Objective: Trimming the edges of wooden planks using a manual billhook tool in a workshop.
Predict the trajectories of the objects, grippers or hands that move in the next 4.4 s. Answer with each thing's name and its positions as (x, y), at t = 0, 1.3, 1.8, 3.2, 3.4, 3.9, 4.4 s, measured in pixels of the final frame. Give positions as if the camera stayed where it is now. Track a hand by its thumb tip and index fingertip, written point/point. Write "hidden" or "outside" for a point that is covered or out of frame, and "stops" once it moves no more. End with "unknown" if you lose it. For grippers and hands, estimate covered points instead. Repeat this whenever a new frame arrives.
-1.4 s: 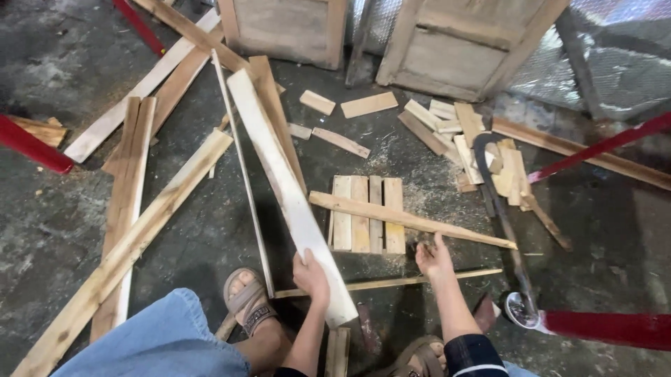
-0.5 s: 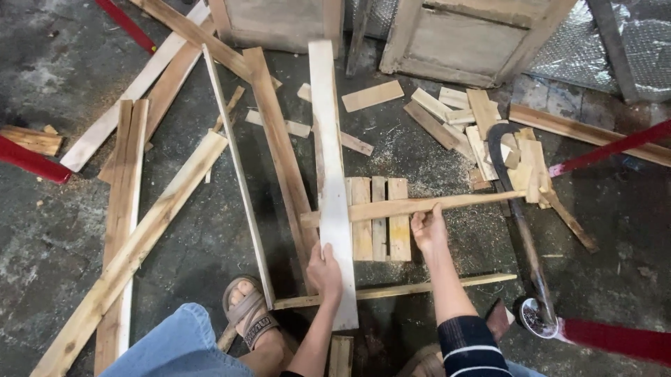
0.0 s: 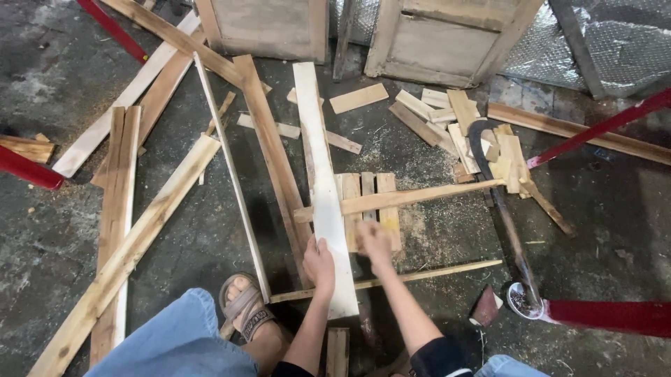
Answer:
white plank with bark edge: (323, 188) (321, 179) (330, 173) (329, 193) (332, 194) (338, 196) (347, 195)
tapered wooden strip: (401, 198) (388, 188) (405, 180) (412, 182) (415, 182) (417, 173) (428, 178)
left hand: (321, 239)/(315, 236) (308, 215)/(304, 212) (309, 189)/(318, 189) (321, 188)/(313, 184) (323, 186)/(314, 183) (327, 193)/(322, 183) (336, 190)/(332, 182)
right hand: (360, 223)/(360, 229) (361, 238)/(354, 237) (363, 232)/(357, 234) (352, 265)/(345, 270) (348, 266)/(342, 272) (351, 266)/(351, 253) (363, 265)/(361, 251)

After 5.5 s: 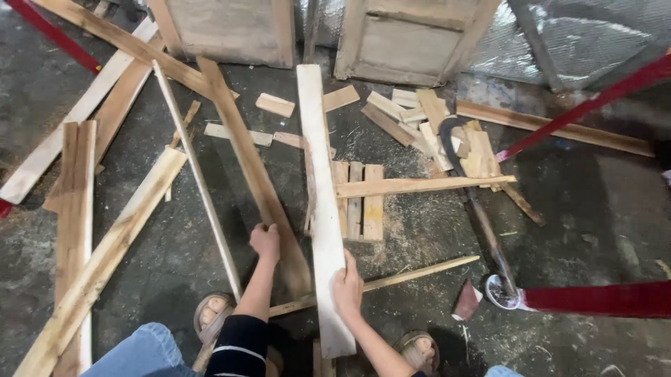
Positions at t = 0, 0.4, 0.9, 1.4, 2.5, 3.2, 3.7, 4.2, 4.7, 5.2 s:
reddish-brown plank: (255, 176) (255, 170) (344, 198) (347, 199) (352, 204) (352, 206) (350, 200) stops
left hand: (272, 226)/(269, 227) (268, 224)/(269, 224) (335, 244)/(330, 232) (323, 243)/(313, 235) (322, 249)/(310, 234) (322, 249)/(309, 234) (310, 226)/(301, 219) (314, 196)/(306, 189) (313, 200)/(306, 187) (312, 202)/(304, 189)
right hand: (343, 274)/(345, 249) (346, 270)/(346, 247) (357, 270)/(353, 259) (354, 263)/(354, 253) (374, 270)/(372, 264) (373, 273)/(372, 268) (391, 252)/(385, 253) (403, 197)/(400, 202) (399, 195)/(397, 202) (371, 211)/(373, 220)

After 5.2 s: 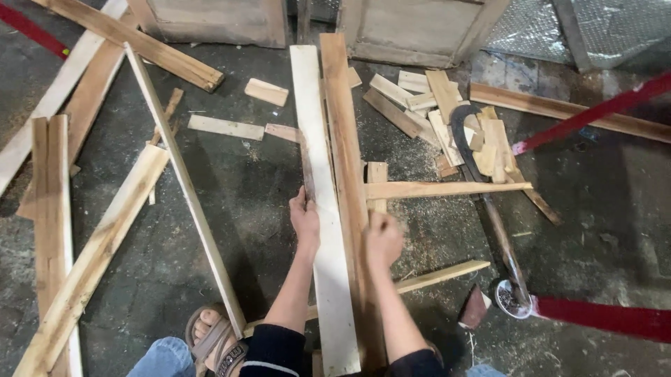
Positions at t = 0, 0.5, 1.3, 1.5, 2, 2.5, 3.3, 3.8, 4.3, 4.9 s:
white plank with bark edge: (324, 204) (324, 208) (324, 208) (324, 209) (324, 202) (327, 211) (326, 214) (325, 218) (323, 199) (323, 200)
reddish-brown plank: (350, 195) (352, 207) (352, 206) (351, 208) (354, 199) (355, 209) (354, 211) (353, 215) (350, 196) (349, 194)
right hand: (377, 213)/(378, 221) (370, 220)/(367, 224) (368, 220)/(367, 221) (367, 219)/(368, 209) (368, 220)/(370, 210) (366, 227)/(366, 211) (366, 228)/(366, 207) (368, 225)/(367, 210) (362, 223)/(367, 207) (362, 224)/(366, 208)

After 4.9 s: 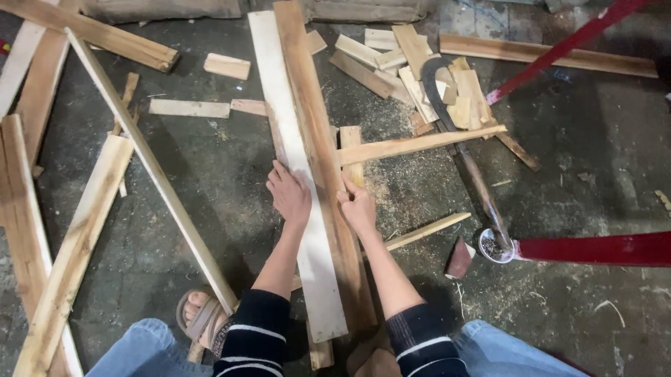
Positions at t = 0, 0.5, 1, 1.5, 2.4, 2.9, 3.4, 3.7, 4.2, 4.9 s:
white plank with bark edge: (297, 174) (295, 162) (296, 158) (290, 144) (279, 160) (291, 176) (286, 169) (272, 172) (281, 171) (284, 176)
reddish-brown plank: (324, 165) (321, 156) (324, 148) (308, 140) (306, 134) (324, 159) (320, 156) (309, 160) (314, 159) (314, 159)
yellowish-tan plank: hidden hidden hidden outside outside outside outside (415, 146) (342, 164) (336, 165)
left hand: (296, 175)/(276, 162) (331, 175)/(323, 154) (336, 180)/(334, 158) (327, 173)/(325, 146) (297, 174)/(307, 157) (332, 206)/(330, 183) (325, 207)/(323, 182) (300, 201)/(277, 176) (310, 199)/(275, 173) (287, 189)/(266, 166)
right hand: (338, 194)/(342, 177) (341, 193)/(344, 175) (342, 200)/(345, 179) (425, 152)/(421, 121) outside unknown

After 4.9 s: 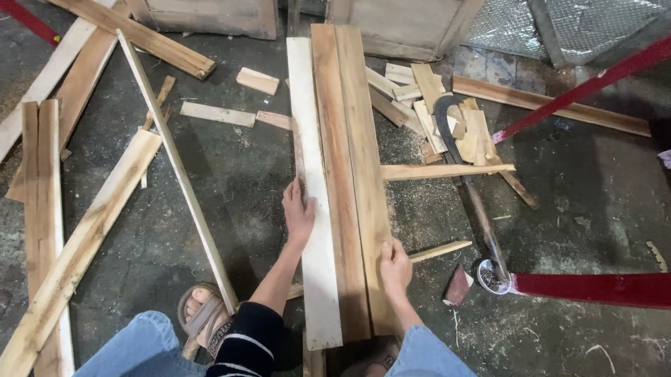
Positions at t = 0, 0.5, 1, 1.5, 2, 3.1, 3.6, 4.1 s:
white plank with bark edge: (312, 188) (312, 187) (310, 186) (315, 183) (313, 184) (310, 175) stops
right hand: (384, 243)/(385, 239) (384, 244)/(386, 240) (389, 245)/(395, 233) (437, 188)/(443, 183) (377, 208)/(385, 211) (372, 216)/(377, 221) (374, 216)/(377, 222) (377, 211)/(381, 214)

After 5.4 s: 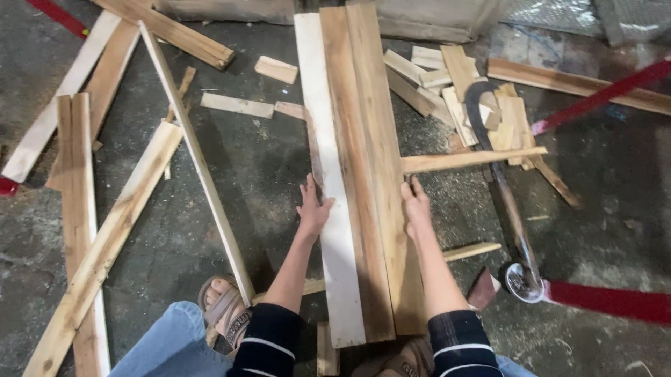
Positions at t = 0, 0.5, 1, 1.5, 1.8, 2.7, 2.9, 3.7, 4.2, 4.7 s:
white plank with bark edge: (329, 178) (327, 174) (328, 168) (327, 169) (322, 169) (252, 170) (236, 164) (207, 143) (251, 149) (315, 164)
reddish-brown plank: (356, 173) (354, 167) (354, 164) (353, 166) (349, 165) (281, 161) (264, 155) (237, 137) (279, 144) (342, 161)
yellowish-tan plank: (387, 168) (384, 168) (383, 165) (383, 165) (379, 162) (308, 153) (292, 145) (268, 129) (312, 138) (373, 159)
tapered wooden strip: (435, 162) (433, 163) (432, 162) (434, 163) (437, 156) (368, 121) (353, 112) (322, 112) (380, 110) (432, 143)
left hand: (333, 200)/(309, 176) (331, 198)/(309, 176) (333, 202)/(310, 178) (333, 203)/(308, 181) (328, 204)/(303, 183) (259, 189)/(231, 171) (242, 178)/(214, 161) (216, 167)/(190, 151) (259, 172)/(232, 153) (317, 186)/(298, 166)
right hand: (405, 183)/(413, 178) (402, 175)/(401, 178) (400, 176)/(400, 178) (401, 176)/(399, 179) (397, 175)/(396, 176) (324, 147)/(324, 150) (309, 137)/(309, 139) (284, 133)/(284, 135) (327, 138)/(328, 138) (388, 160)/(387, 160)

